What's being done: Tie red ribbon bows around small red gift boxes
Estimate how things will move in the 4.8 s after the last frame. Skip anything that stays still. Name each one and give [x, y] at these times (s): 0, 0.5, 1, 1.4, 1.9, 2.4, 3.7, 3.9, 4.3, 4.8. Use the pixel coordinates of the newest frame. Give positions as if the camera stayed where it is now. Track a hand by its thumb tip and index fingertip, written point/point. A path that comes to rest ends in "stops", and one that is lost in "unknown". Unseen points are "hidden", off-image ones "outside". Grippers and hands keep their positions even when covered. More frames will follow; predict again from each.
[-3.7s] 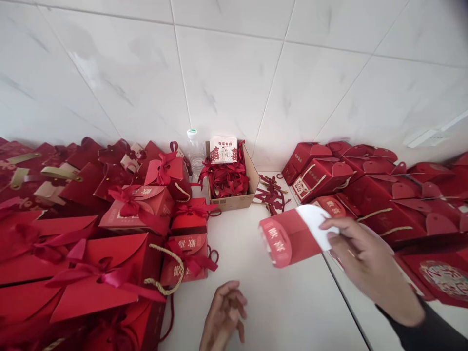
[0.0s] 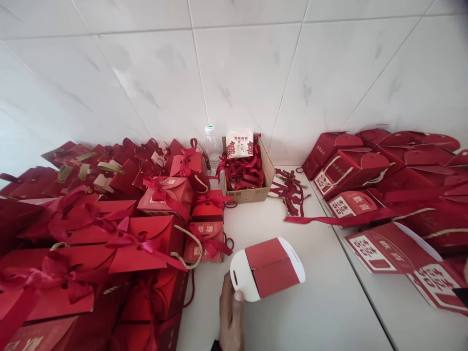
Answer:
small red gift box with rounded flaps: [269, 267] [261, 272] [261, 272] [261, 272] [257, 281] [257, 283] [257, 287] [261, 290] [264, 289] [261, 293]
red satin ribbon: hidden hidden [315, 341] [320, 349] [328, 310] [323, 317] [312, 318] [312, 318] [279, 303] [261, 299]
left hand: [237, 286]/[244, 279] outside [276, 303]/[280, 315] [285, 311]/[285, 301] [274, 293]/[285, 287] [279, 294]/[282, 293] [279, 298]/[277, 277] [279, 298]/[284, 294] [268, 308]/[277, 314] [236, 299]/[228, 285]

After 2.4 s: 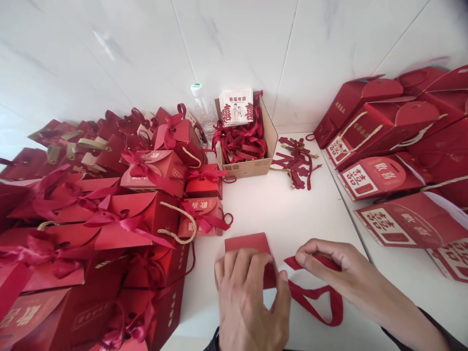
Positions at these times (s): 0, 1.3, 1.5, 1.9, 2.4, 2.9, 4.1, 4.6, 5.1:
small red gift box with rounded flaps: [250, 257] [251, 261] [255, 264] [255, 267] [251, 268] [250, 272] [262, 267] stops
red satin ribbon: [319, 289] [307, 290] [307, 290] [271, 278] [254, 271] [255, 275] [263, 268] [258, 268] [259, 265]
left hand: [272, 268]/[275, 267] [272, 272]/[272, 251] [272, 272]/[279, 268] [258, 285]/[267, 291] [226, 273]/[220, 259] [222, 276]/[224, 263] [206, 283]/[214, 295] [220, 270]/[225, 259] [200, 264]/[214, 256]
right hand: [292, 255]/[294, 268] [278, 258]/[291, 275] [277, 261]/[282, 277] [279, 281]/[268, 277] [241, 268]/[247, 286] [241, 268]/[245, 288] [293, 261]/[284, 234] [291, 260]/[286, 266] [292, 259]/[289, 267]

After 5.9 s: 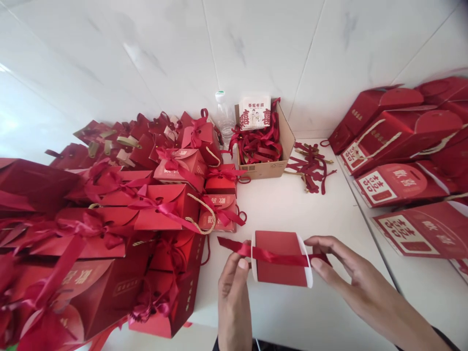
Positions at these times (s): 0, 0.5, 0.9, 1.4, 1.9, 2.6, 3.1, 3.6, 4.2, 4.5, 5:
small red gift box with rounded flaps: [280, 257] [280, 257] [280, 257] [284, 257] [289, 259] [291, 264] [296, 267] [299, 277] [301, 273] [304, 277] [301, 271]
red satin ribbon: [276, 257] [271, 255] [277, 257] [279, 255] [286, 258] [291, 260] [294, 251] [295, 248] [298, 262] [297, 268] [301, 260]
left hand: [241, 258]/[243, 251] [227, 253]/[232, 254] [240, 260]/[240, 243] [240, 255]/[239, 250] [252, 253]/[254, 254] [258, 252]/[265, 250] [284, 250]/[290, 258] [287, 248]/[301, 257] [279, 267]/[303, 257] [274, 259]/[298, 256] [276, 267]/[293, 261]
right hand: [312, 257]/[305, 249] [289, 263]/[283, 240] [319, 261]/[312, 250] [327, 263]/[323, 262] [330, 259]/[322, 260] [322, 257]/[317, 260] [313, 257]/[303, 250] [299, 254]/[283, 228] [314, 246]/[300, 247] [296, 253]/[288, 258] [330, 254]/[323, 255]

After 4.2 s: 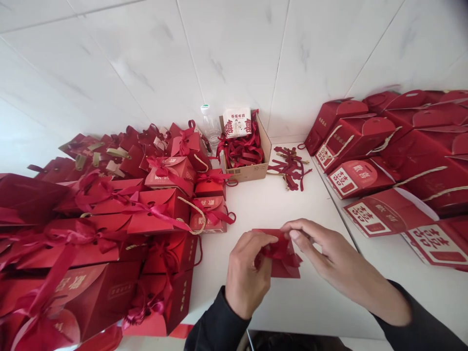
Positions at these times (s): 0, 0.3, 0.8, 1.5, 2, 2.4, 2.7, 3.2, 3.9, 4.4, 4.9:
small red gift box with rounded flaps: [278, 254] [280, 258] [278, 255] [278, 256] [278, 255] [279, 255] [280, 254] [279, 259] [281, 264] stops
red satin ribbon: [278, 249] [277, 254] [281, 247] [277, 252] [278, 250] [278, 249] [278, 246] [278, 251] [269, 242] [270, 243] [276, 248]
left hand: [263, 256]/[281, 243] [259, 250]/[277, 243] [261, 257]/[273, 248] [254, 260]/[255, 247] [264, 253]/[267, 260] [255, 250]/[258, 248] [265, 251]/[272, 258] [267, 249]/[274, 256] [276, 251]/[286, 264] [272, 243]/[277, 268] [270, 236]/[274, 253]
right hand: [289, 233]/[280, 237] [275, 241]/[270, 247] [303, 239]/[299, 241] [303, 253]/[317, 279] [307, 234]/[307, 247] [306, 232]/[307, 248] [297, 231]/[295, 244] [296, 232]/[295, 241] [289, 253]/[275, 243] [286, 246]/[274, 241] [298, 253]/[295, 257]

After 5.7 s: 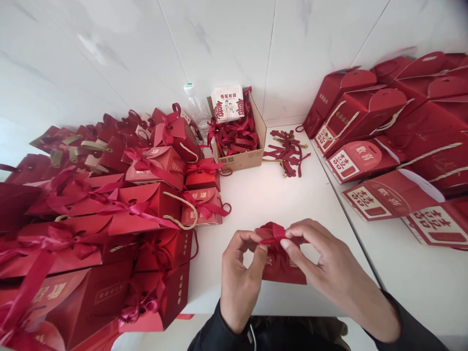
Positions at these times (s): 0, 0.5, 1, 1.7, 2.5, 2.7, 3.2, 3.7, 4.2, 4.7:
small red gift box with rounded flaps: [280, 256] [277, 253] [276, 252] [277, 250] [274, 252] [274, 249] stops
left hand: [264, 241]/[262, 244] [247, 239]/[243, 248] [251, 243]/[244, 235] [245, 241]/[251, 245] [264, 242]/[261, 231] [259, 247]/[260, 230] [261, 243]/[268, 240] [267, 243]/[262, 224] [262, 240]/[270, 235] [253, 236]/[250, 235]
right hand: [286, 239]/[287, 243] [294, 242]/[290, 240] [297, 246]/[290, 244] [293, 248]/[300, 254] [278, 252]/[264, 243] [278, 247]/[271, 247] [291, 240]/[281, 233] [283, 246]/[270, 242] [293, 241]/[283, 234] [296, 243]/[295, 236]

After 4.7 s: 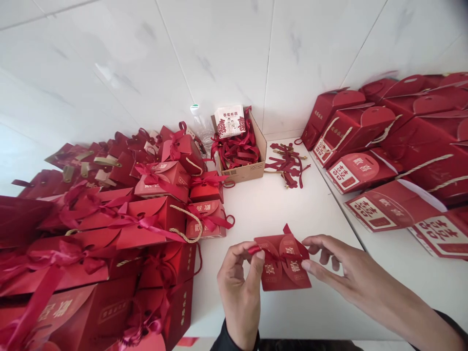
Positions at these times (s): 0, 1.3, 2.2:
left hand: [258, 250]/[255, 248] [281, 244]/[284, 252] [288, 251]/[289, 273]
right hand: [301, 256]/[301, 249] [293, 257]/[279, 258] [290, 250]/[277, 235]

